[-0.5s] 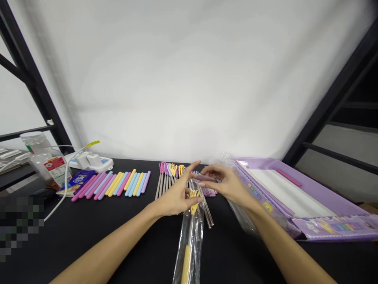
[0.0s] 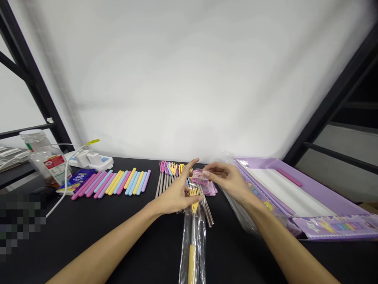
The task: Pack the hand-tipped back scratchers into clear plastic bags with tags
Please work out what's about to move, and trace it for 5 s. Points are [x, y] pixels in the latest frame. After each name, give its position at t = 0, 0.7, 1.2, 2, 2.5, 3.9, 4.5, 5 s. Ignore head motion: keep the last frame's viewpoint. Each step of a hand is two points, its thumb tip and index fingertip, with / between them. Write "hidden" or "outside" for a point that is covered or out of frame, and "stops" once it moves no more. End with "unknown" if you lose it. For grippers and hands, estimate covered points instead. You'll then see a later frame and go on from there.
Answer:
yellow back scratcher in clear bag with pink tag: [193, 230] [196, 229] [246, 177] [279, 189] [264, 186] stops
left hand: [207, 198]/[197, 160] [206, 193]/[191, 159] [218, 148]/[201, 135] [233, 170]/[235, 169] [212, 165]/[213, 168] [200, 180]/[197, 165] [191, 177]/[194, 175] [160, 162]/[161, 167]
right hand: [203, 173]/[204, 173] [204, 172]/[211, 171] [232, 173]/[235, 167] [252, 168]/[250, 168] [235, 174]/[243, 178] [243, 146]/[247, 150] [236, 176]/[237, 177] [195, 188]/[194, 186]

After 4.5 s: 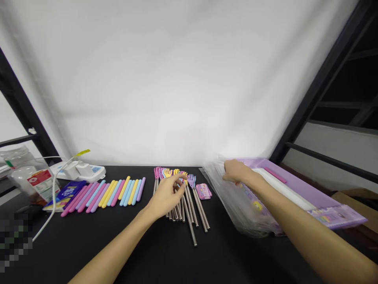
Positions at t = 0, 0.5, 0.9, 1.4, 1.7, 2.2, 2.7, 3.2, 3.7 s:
metal back scratcher with purple hand tip: [198, 204] [198, 204] [198, 204] [195, 204] [188, 197] [191, 192] [189, 191] [186, 176] [210, 161]
light purple handle grip: [141, 189] [141, 189] [141, 189] hidden hidden hidden [139, 197] [151, 182] [177, 177]
left hand: [186, 184]/[189, 181] [155, 170]/[156, 175] [144, 183]/[145, 183] [146, 184]/[147, 181] [144, 184]/[146, 183] [147, 182]/[147, 179] [145, 177]/[146, 179] [147, 185]/[150, 180] [174, 181]/[180, 175]
right hand: [228, 178]/[229, 179] [190, 193]/[189, 192] [201, 200]/[199, 196] [196, 201]/[196, 195] [194, 194]/[191, 186] [187, 198]/[190, 198] [185, 200]/[189, 197] [177, 179]/[182, 182] [212, 157]/[213, 159]

